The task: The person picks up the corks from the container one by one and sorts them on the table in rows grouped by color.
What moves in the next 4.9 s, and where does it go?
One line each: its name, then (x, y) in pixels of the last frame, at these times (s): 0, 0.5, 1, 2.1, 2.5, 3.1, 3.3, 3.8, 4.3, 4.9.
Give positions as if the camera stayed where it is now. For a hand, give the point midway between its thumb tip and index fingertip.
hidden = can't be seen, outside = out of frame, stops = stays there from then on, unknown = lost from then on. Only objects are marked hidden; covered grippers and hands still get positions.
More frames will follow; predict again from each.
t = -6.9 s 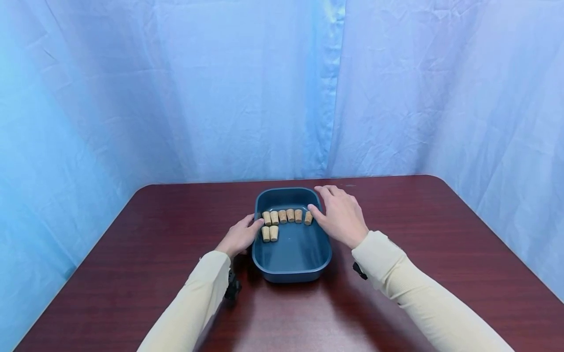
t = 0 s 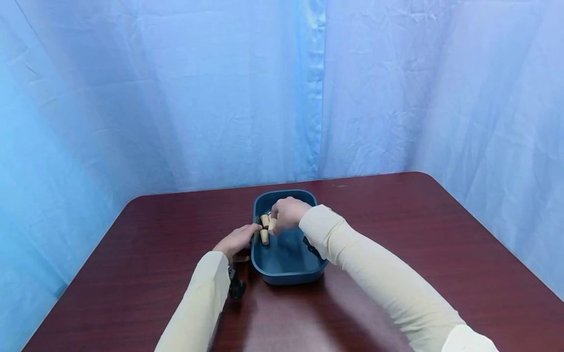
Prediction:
light beige cork: (272, 226) (274, 212) (286, 202) (322, 203) (331, 210) (335, 218) (333, 219) stops
right hand: (277, 227) (278, 213) (290, 204) (325, 206) (334, 212) (338, 219) (337, 220) (337, 224) (338, 224) (333, 207)

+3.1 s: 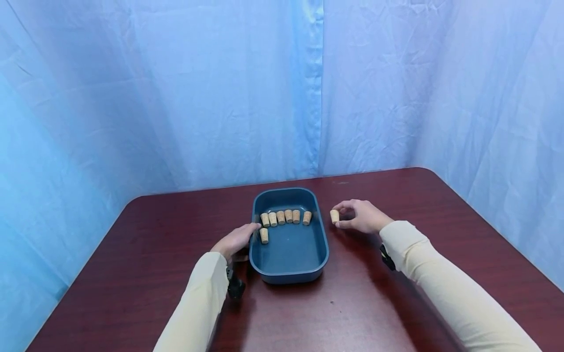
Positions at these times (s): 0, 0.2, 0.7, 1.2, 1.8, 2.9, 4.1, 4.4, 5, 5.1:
right hand: (339, 217) (338, 218) (337, 222) (338, 222) (333, 205) (305, 199) (278, 208) (272, 212) (271, 225) (270, 226)

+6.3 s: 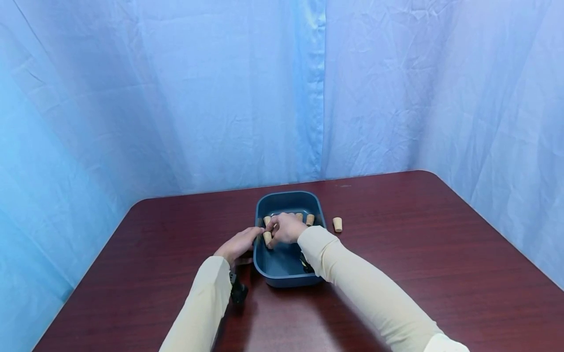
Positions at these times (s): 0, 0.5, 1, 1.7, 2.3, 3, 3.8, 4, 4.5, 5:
light beige cork: (268, 239) (267, 238) (269, 232) (275, 217) (283, 210) (309, 201) (333, 203) (339, 205) (347, 215) (349, 220)
right hand: (272, 239) (271, 238) (272, 233) (278, 219) (286, 211) (312, 203) (336, 204) (343, 207) (350, 216) (352, 221)

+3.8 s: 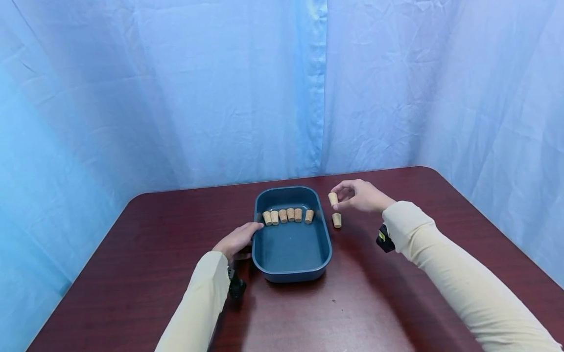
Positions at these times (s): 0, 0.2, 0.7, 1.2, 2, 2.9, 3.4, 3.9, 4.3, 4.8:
light beige cork: (333, 199) (339, 201) (347, 212) (349, 217) stops
right hand: (336, 201) (342, 203) (350, 212) (352, 218) (353, 220) (353, 216) (347, 205) (340, 197) (332, 196) (321, 197)

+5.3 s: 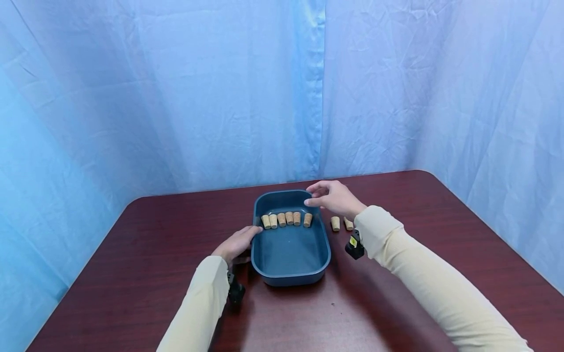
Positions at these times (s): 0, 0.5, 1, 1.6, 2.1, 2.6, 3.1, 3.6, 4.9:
tan brown cork: (308, 220) (308, 220) (308, 220) (308, 220) (308, 220) hidden hidden hidden (304, 205)
right hand: (311, 196) (304, 195) (299, 197) (300, 205) (304, 211) (303, 213) (301, 215) (302, 212) (306, 205)

